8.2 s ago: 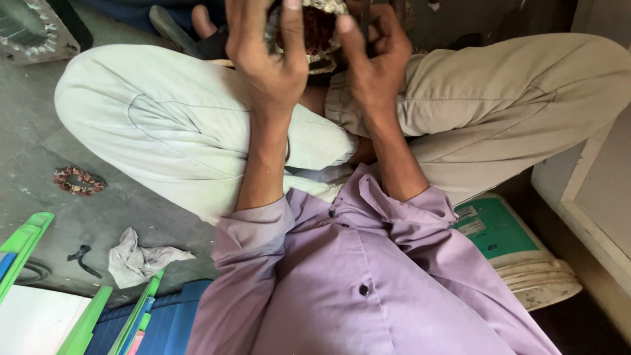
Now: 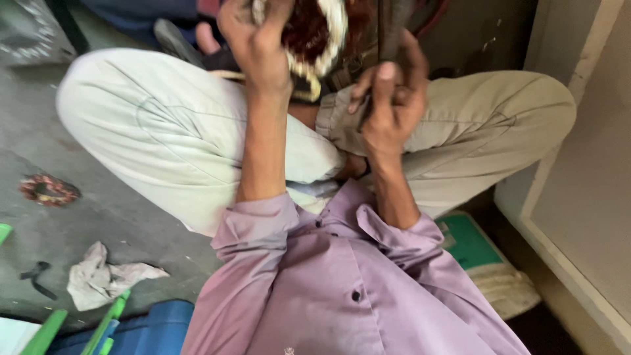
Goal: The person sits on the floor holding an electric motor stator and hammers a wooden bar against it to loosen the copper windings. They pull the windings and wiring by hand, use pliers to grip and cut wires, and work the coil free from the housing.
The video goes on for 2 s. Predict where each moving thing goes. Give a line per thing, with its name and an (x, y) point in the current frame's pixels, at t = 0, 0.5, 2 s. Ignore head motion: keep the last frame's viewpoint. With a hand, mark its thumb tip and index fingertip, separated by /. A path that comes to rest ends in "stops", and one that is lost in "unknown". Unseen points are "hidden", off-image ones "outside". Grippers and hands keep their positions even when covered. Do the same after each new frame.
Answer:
copper winding coil with white binding: (312, 32) (316, 94) (314, 191)
long dark bar: (392, 37) (441, 99) (585, 185)
left hand: outside/(282, 2) (310, 81)/(300, 44) (263, 179)/(263, 143)
right hand: (381, 69)/(397, 38) (369, 120)/(384, 100) (517, 188)/(520, 170)

